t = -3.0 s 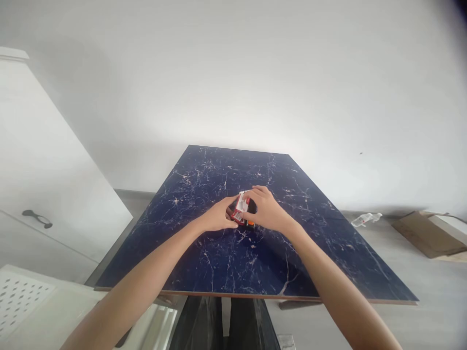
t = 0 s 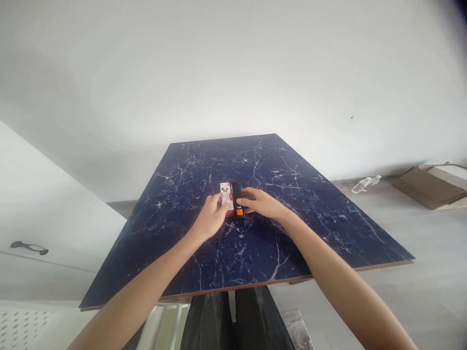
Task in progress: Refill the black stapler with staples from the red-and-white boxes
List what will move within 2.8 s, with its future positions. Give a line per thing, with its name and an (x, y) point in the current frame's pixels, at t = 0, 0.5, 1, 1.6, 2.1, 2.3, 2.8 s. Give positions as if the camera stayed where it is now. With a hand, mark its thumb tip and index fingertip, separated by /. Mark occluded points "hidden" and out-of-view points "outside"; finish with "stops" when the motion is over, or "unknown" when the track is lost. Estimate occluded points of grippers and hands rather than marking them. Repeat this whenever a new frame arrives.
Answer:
black stapler with orange tab: (237, 199) (236, 200) (237, 201) (245, 196) (307, 178) (320, 172) (323, 172)
red-and-white staple box: (226, 191) (225, 191) (225, 192) (235, 189) (298, 170) (304, 166) (307, 171)
red-and-white staple box: (228, 205) (226, 205) (226, 206) (236, 203) (305, 179) (311, 176) (314, 180)
left hand: (226, 202)/(224, 193) (229, 217)/(227, 189) (230, 221)/(226, 189) (239, 213)/(240, 197) (306, 190)/(302, 179) (315, 186)/(310, 174) (273, 197)/(274, 183)
right hand: (236, 201)/(233, 196) (236, 200)/(235, 196) (237, 201)/(235, 196) (244, 200)/(247, 201) (306, 172)/(306, 178) (314, 175)/(315, 174) (332, 165)/(329, 160)

